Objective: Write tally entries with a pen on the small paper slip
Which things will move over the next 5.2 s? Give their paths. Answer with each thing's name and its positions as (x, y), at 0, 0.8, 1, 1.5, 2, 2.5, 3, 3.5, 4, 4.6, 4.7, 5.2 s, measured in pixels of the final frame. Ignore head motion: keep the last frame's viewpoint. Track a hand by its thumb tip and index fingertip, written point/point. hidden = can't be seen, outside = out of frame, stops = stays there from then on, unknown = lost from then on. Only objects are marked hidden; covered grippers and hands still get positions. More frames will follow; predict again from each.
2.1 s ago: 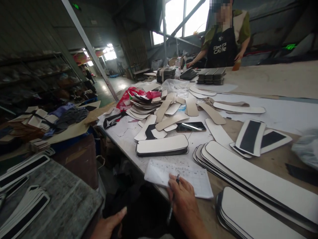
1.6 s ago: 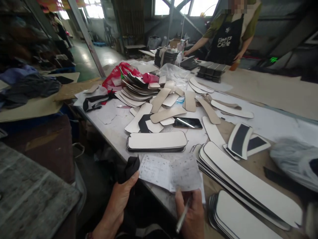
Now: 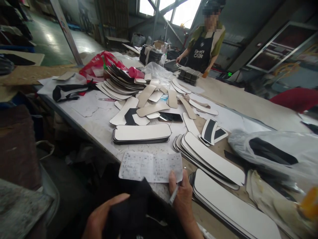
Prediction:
clear ballpoint pen: (177, 189) (178, 189) (178, 188) (178, 186) (178, 181) (180, 181) (190, 182) (212, 191) (214, 178) (206, 166) (207, 166) (208, 170)
right hand: (173, 173)/(175, 179) (174, 173)/(176, 178) (173, 173)/(176, 175) (172, 173)/(175, 173) (173, 168)/(176, 168) (174, 168)/(178, 167) (183, 168)/(187, 165) (203, 171)/(194, 155) (195, 159)/(190, 158) (190, 154)/(186, 159) (190, 154)/(186, 159) (191, 157)/(187, 163)

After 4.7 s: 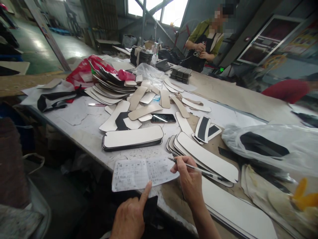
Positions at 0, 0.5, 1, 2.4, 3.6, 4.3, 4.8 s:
clear ballpoint pen: (196, 169) (198, 173) (214, 174) (169, 169) (170, 169) (167, 172) (165, 172)
left hand: (132, 209)/(148, 184) (132, 211)/(149, 184) (130, 209)/(148, 184) (141, 207)/(150, 185) (137, 210)/(150, 185) stops
right hand: (180, 157)/(177, 162) (180, 160)/(178, 166) (193, 155)/(192, 157) (156, 163)/(157, 170) (156, 164)/(158, 170) (156, 164)/(156, 170) (153, 165)/(153, 171)

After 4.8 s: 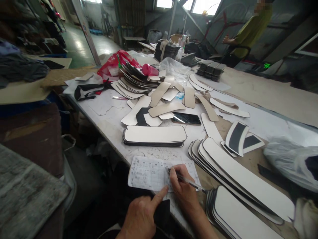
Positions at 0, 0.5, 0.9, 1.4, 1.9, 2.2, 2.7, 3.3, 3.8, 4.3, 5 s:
clear ballpoint pen: (186, 181) (185, 180) (186, 180) (191, 177) (214, 209) (216, 231) (189, 197) (187, 196) (187, 194) (193, 194) (191, 195)
left hand: (151, 210)/(164, 188) (150, 211)/(164, 188) (151, 209)/(164, 188) (149, 209)/(163, 190) (144, 208)/(162, 188) (144, 209)/(162, 188) (145, 208)/(162, 189) (148, 208)/(163, 189) (148, 208)/(163, 190) (147, 207)/(162, 189) (144, 209)/(161, 189)
right hand: (173, 169)/(172, 175) (172, 169)/(172, 175) (174, 170)/(173, 176) (178, 168)/(177, 175) (191, 186)/(189, 183) (187, 196)/(184, 198) (175, 187)/(174, 192) (175, 185)/(174, 191) stops

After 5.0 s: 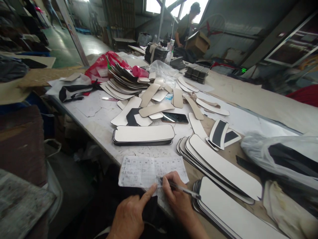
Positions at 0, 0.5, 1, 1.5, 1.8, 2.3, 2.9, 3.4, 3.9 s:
clear ballpoint pen: (179, 187) (177, 188) (176, 187) (187, 200) (188, 186) (188, 184) (182, 183) (180, 187) (166, 216)
right hand: (166, 179)/(165, 184) (164, 179)/(164, 184) (164, 179)/(163, 184) (176, 182)/(173, 178) (187, 177)/(182, 171) (186, 175)/(185, 173) (191, 176)/(185, 176) (192, 182)/(183, 179) (154, 194)/(155, 196)

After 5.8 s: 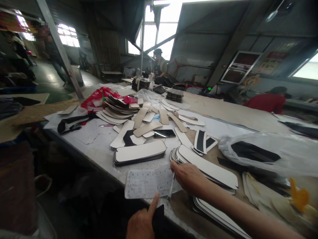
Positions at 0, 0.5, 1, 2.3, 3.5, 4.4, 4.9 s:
clear ballpoint pen: (173, 179) (159, 187) (155, 196) (171, 220) (154, 190) (149, 186) (155, 182)
black fabric piece: (157, 216) (158, 222) (120, 216) (123, 197) (119, 198) stops
left hand: (147, 219)/(156, 195) (150, 230)/(156, 199) (119, 217)/(118, 207) (135, 201)/(134, 204) (134, 196)/(136, 195) (132, 195)/(133, 194) (133, 194)/(131, 191)
right hand: (179, 171)/(175, 171) (150, 177)/(155, 177) (151, 190)/(152, 193) (160, 216)/(152, 196) (143, 185)/(141, 184) (139, 181)/(139, 186) (145, 175)/(145, 183)

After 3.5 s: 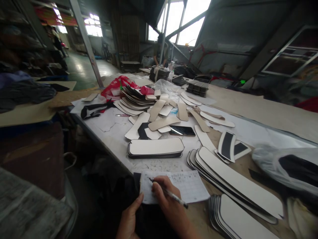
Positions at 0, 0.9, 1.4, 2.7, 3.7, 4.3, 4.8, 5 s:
small paper tally booklet: (173, 187) (172, 188) (172, 186) (168, 187) stops
clear ballpoint pen: (168, 193) (162, 187) (169, 184) (191, 187) (203, 183) (210, 190) (203, 190) (191, 186)
black fabric piece: (130, 190) (130, 190) (131, 188) (130, 183) stops
left hand: (145, 193)/(147, 191) (142, 191)/(143, 188) (144, 190)/(141, 185) (144, 189)/(141, 191) (146, 192)/(142, 189) (146, 190)/(142, 187) (147, 188)/(142, 187) (145, 187)/(139, 187)
right hand: (155, 185)/(153, 182) (151, 179)/(151, 184) (158, 174)/(158, 182) (181, 178)/(181, 184) (192, 172)/(190, 179) (199, 175)/(194, 180) (191, 177)/(188, 180) (180, 176)/(180, 181)

